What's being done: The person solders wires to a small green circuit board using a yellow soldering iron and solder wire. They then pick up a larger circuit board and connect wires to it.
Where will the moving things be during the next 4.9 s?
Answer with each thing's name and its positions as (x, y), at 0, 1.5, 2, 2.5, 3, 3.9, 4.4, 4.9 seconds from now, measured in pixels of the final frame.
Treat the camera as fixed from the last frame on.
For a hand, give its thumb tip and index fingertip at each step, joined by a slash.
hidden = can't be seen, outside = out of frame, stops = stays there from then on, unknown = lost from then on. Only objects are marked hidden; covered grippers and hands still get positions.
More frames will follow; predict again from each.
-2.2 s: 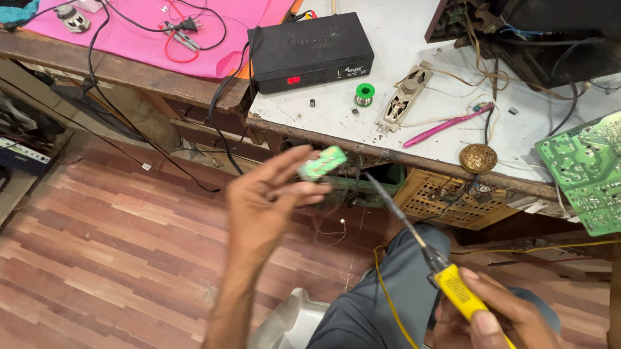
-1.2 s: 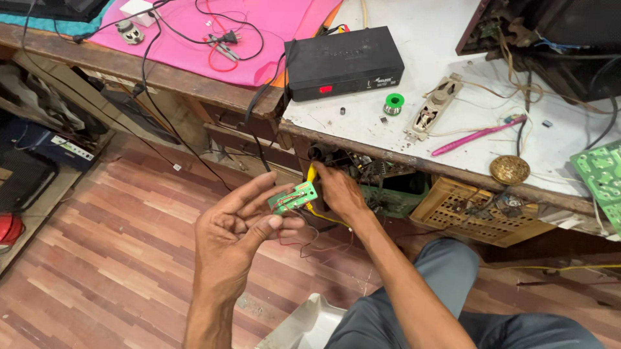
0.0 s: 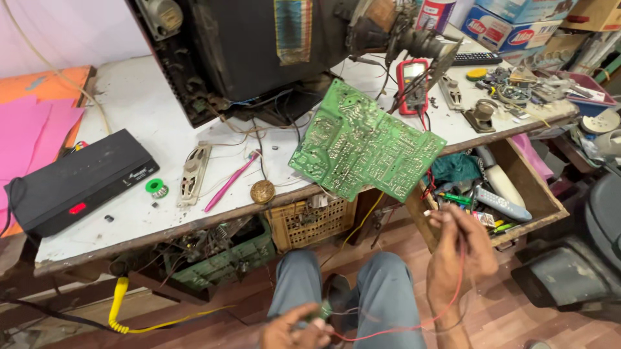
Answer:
large green and tan circuit board: (365, 145) (366, 154) (365, 156) (366, 153) (361, 176) (362, 168) stops
left hand: (318, 320)/(316, 306) (316, 110)/(326, 98) (316, 118)/(327, 104) (294, 143)/(297, 133) (293, 198)/(303, 192) (299, 197)/(308, 187) stops
right hand: (449, 213)/(453, 203) (429, 174)/(437, 160) (427, 178)/(441, 160) (446, 165)/(460, 159) (430, 200)/(428, 195) (409, 178)/(408, 179) (407, 180)/(404, 172) (398, 184)/(398, 180)

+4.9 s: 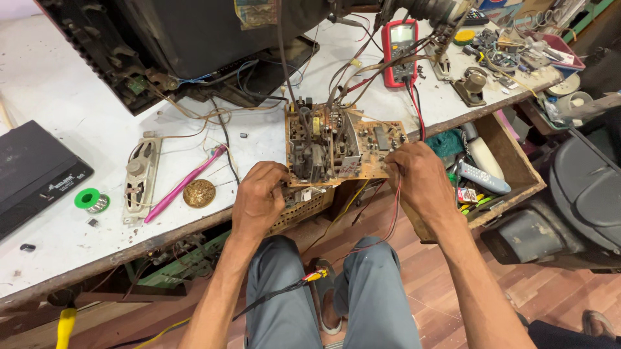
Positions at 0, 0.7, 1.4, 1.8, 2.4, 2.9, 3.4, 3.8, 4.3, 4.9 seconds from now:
large green and tan circuit board: (343, 148) (343, 147) (344, 147) (342, 151) (348, 144) (351, 132) (343, 141) stops
thin grey connector wire: hidden hidden hidden hidden hidden (279, 74) (302, 71) (305, 79) (306, 76) (308, 87)
left hand: (273, 186)/(285, 177) (280, 186)/(288, 176) (279, 188)/(290, 179) (276, 184)/(286, 166) (233, 182)/(247, 171) (268, 87)/(268, 82) (289, 83)/(290, 80) (287, 82)/(289, 80) (288, 83)/(288, 76) (287, 85)/(295, 78)
right hand: (391, 168)/(390, 162) (385, 176)/(385, 167) (393, 179)/(384, 163) (372, 179)/(371, 151) (364, 160)/(367, 148) (391, 104)/(392, 98) (361, 86)/(354, 72) (330, 86)/(314, 79) (322, 87)/(320, 80) (328, 98)/(322, 93)

